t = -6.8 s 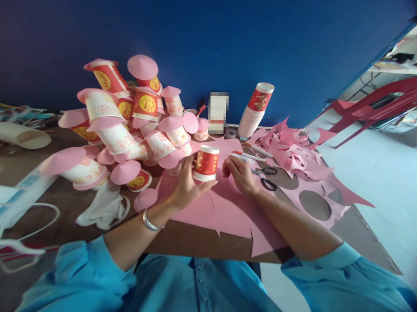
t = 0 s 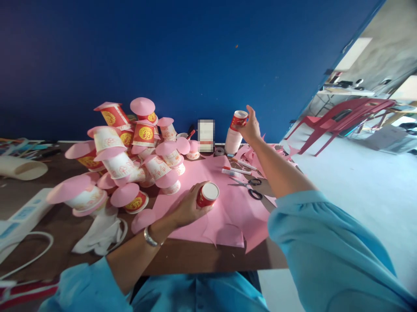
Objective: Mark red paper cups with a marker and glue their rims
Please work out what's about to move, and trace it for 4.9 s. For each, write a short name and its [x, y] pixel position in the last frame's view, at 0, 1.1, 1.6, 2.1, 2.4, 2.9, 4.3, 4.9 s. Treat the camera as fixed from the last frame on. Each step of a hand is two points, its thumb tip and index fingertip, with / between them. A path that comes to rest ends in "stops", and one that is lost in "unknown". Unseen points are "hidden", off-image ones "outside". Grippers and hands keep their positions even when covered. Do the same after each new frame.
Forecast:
short stack of red paper cups: [238, 121] [241, 116] [245, 111] [254, 110] [219, 162] [204, 189] [216, 190] [216, 190]
taller stack of red paper cups: hidden hidden hidden [231, 137] [231, 137] [231, 137] [236, 125] [240, 123]
right hand: [234, 125]/[244, 105] [234, 123]/[247, 102] [240, 115]/[254, 91] [254, 111]/[268, 93] [224, 161]/[228, 135] [210, 186]/[208, 163] [232, 127]/[238, 109] [235, 124]/[244, 103]

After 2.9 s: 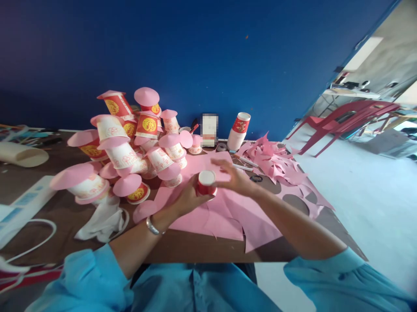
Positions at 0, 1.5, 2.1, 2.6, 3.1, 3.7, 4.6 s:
short stack of red paper cups: [207, 183] [218, 184] stops
taller stack of red paper cups: [240, 127] [241, 120] [244, 118] [244, 117] [240, 123] [248, 115] [231, 151]
left hand: [213, 195]/[207, 174] [209, 194]/[208, 176] [209, 194]/[208, 179] [209, 194]/[210, 181] [208, 194]/[209, 181] [209, 194]/[209, 182] [208, 200]/[198, 161]
right hand: [212, 180]/[210, 158] [236, 122]/[243, 105] [239, 119]/[250, 98] [236, 124]/[255, 101] [234, 131]/[250, 107] [242, 121]/[261, 100] [229, 161]/[240, 133]

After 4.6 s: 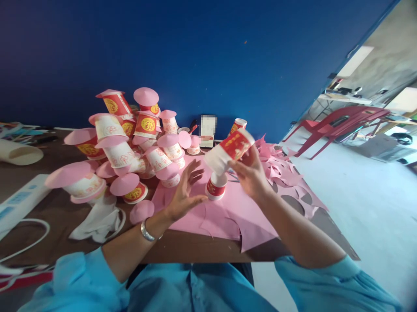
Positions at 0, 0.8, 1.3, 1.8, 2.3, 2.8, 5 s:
taller stack of red paper cups: [230, 151] [216, 173] [222, 170] [227, 171] [224, 174] [223, 171] hidden
left hand: [206, 199]/[197, 161] [207, 194]/[197, 171] [208, 202]/[196, 168] [213, 205]/[204, 168] [208, 201]/[201, 172] [215, 198]/[206, 171] [207, 199]/[210, 193]
right hand: [227, 161]/[238, 134] [214, 189]/[233, 149] [228, 176]/[231, 158] [221, 184]/[231, 164] [214, 192]/[228, 167] [214, 185]/[223, 151] unknown

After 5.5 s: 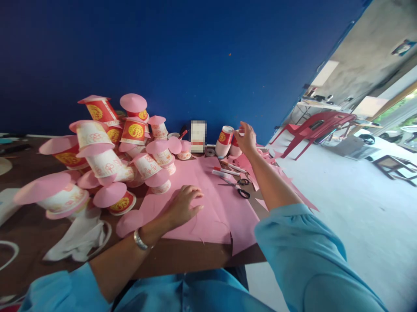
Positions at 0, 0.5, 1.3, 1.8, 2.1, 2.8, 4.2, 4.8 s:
red paper cup with round yellow emblem: [225, 136] [225, 136] [226, 137] [238, 111] [216, 171] [196, 182] [199, 190] [196, 187]
left hand: [198, 205]/[201, 198] [203, 199]/[211, 190] [218, 164]/[224, 151] [219, 158]/[224, 151] [220, 185]/[212, 160] [198, 188]/[196, 177] [204, 198]/[200, 176] [203, 193]/[194, 169]
right hand: [234, 131]/[239, 123] [222, 133]/[226, 122] [223, 131]/[224, 132] [238, 107]/[239, 105] [214, 164]/[214, 153] [225, 174]/[220, 170] [234, 173]/[231, 172] [236, 172]/[234, 171]

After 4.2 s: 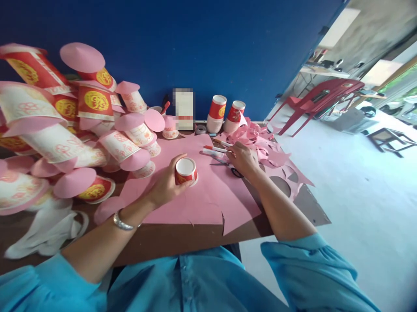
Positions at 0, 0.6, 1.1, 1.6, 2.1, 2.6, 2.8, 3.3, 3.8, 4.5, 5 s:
red paper cup with round yellow emblem: [186, 172] [183, 169] [183, 171] [183, 171] [183, 171] [183, 171] [183, 170] [182, 168] [182, 162] stops
white marker pen: [218, 150] [223, 146] [197, 166] [202, 164] [222, 136] [202, 129] [210, 138] [210, 143] [205, 148] [216, 143] [211, 166]
red marker cap: [208, 147] [214, 142] [179, 166] [174, 172] [172, 159] [191, 151] [203, 153] [203, 164] [203, 164] [203, 164] hidden
left hand: [192, 181]/[187, 156] [190, 176]/[180, 150] [177, 175]/[177, 160] [175, 170]/[175, 172] [168, 164]/[169, 158] [183, 175]/[168, 155] [190, 176]/[174, 151] [183, 169]/[182, 158] [183, 171]/[186, 156] unknown
right hand: [227, 152]/[224, 151] [230, 150]/[227, 150] [212, 165]/[207, 168] [219, 158]/[215, 158] [213, 147]/[218, 135] [199, 155]/[193, 153] [208, 154]/[203, 153] [209, 160]/[200, 156] [209, 156]/[204, 155] [222, 137]/[222, 143] [204, 166]/[202, 166]

